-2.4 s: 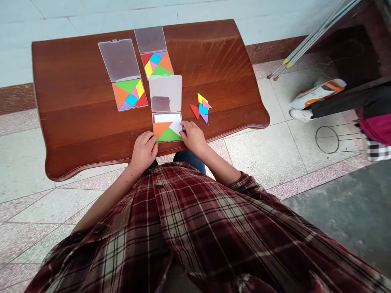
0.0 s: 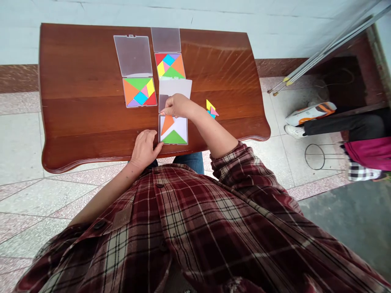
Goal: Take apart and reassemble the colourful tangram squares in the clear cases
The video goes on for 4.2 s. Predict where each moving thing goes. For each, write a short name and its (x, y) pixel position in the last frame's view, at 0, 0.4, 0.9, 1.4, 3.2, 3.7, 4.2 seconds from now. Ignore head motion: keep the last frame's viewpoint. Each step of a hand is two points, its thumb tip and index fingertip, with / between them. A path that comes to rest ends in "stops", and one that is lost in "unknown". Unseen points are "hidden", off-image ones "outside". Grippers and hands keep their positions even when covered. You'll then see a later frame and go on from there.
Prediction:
large orange triangle: (167, 123) (165, 128) stops
right hand: (158, 115)/(167, 115) (155, 121)/(161, 119) (164, 115)/(164, 117) (165, 123)/(164, 121) unknown

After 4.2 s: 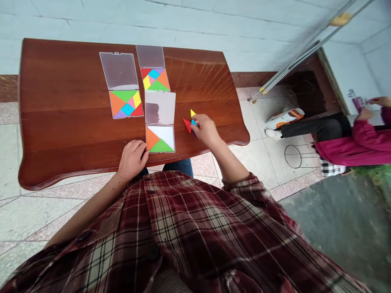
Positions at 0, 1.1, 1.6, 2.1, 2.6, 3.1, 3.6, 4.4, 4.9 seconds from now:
red triangle: (188, 125) (190, 129) (189, 132) (187, 132) (185, 132) (168, 133) (167, 131) (170, 130) (170, 130)

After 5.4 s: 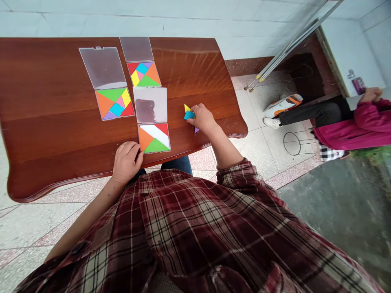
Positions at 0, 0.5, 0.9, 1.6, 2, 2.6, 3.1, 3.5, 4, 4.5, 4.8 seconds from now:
yellow parallelogram: (187, 108) (187, 108) (187, 108) (188, 110) (161, 120) (146, 129) (148, 128) stops
blue square: (189, 116) (186, 114) (197, 110) (185, 124) (185, 124) (185, 124) (185, 124) (185, 124) (185, 124) (184, 123) (167, 133)
right hand: (189, 121)/(190, 113) (185, 118)/(189, 114) (194, 114)/(197, 112) (190, 116)/(190, 112) (169, 123)/(167, 120) (152, 131)/(151, 127) (161, 127)/(157, 126) (157, 129)/(153, 128) (182, 121)/(179, 115) (185, 128)/(185, 121) (169, 138)/(168, 129)

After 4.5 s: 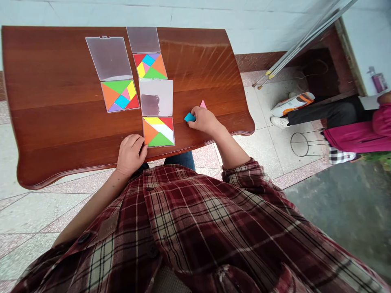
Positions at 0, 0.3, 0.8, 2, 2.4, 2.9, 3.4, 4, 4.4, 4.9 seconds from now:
blue square: (190, 118) (172, 127) (163, 129) stops
small purple triangle: (202, 124) (202, 124) (202, 124) (202, 124) (203, 121) (190, 128) (171, 137) stops
right hand: (190, 123)/(191, 116) (173, 132)/(173, 123) (166, 134)/(168, 126) (199, 115)/(195, 111) (201, 126)/(203, 123) (191, 126)/(194, 125) (175, 133)/(171, 132) (175, 130)/(172, 132) (174, 133)/(171, 135) (166, 138)/(160, 129)

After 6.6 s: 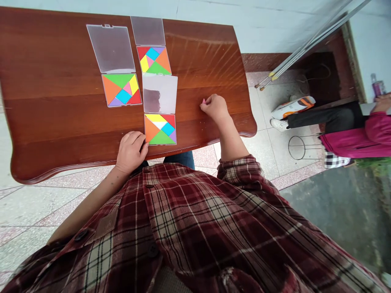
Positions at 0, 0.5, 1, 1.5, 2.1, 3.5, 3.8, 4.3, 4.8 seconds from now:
small pink triangle: (204, 102) (160, 125) stops
left hand: (147, 144)/(148, 139) (148, 144)/(148, 140) (148, 144)/(148, 140) (148, 144)/(148, 140) (148, 144)/(148, 139) (147, 137)/(149, 131) (159, 127)/(157, 122) (157, 128)/(157, 123) (153, 126)/(156, 122)
right hand: (202, 103)/(203, 105) (162, 129)/(160, 125) (174, 117)/(169, 117) unknown

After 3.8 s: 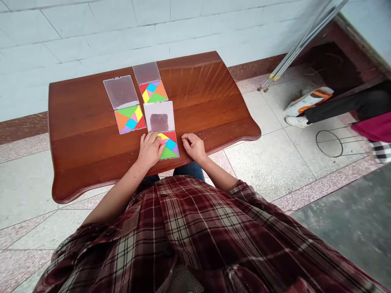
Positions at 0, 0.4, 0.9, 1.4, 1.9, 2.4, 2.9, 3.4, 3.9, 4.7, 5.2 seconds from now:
clear plastic tangram case: (161, 131) (162, 131) (162, 132) (163, 132) (164, 133) (170, 132) (173, 131) (172, 132) (172, 131) (166, 130) (172, 130)
clear plastic tangram case: (126, 106) (126, 106) (126, 106) (126, 106) (126, 106) (126, 106) (125, 107) (119, 96) stops
left hand: (165, 144)/(163, 140) (163, 145)/(163, 141) (159, 144)/(161, 140) (151, 146)/(156, 140) (149, 149)/(150, 141) (156, 153)/(160, 142) (141, 134)/(138, 130) (130, 121)/(130, 123) (147, 137)/(150, 135) (155, 150)/(158, 145) (157, 152)/(162, 145)

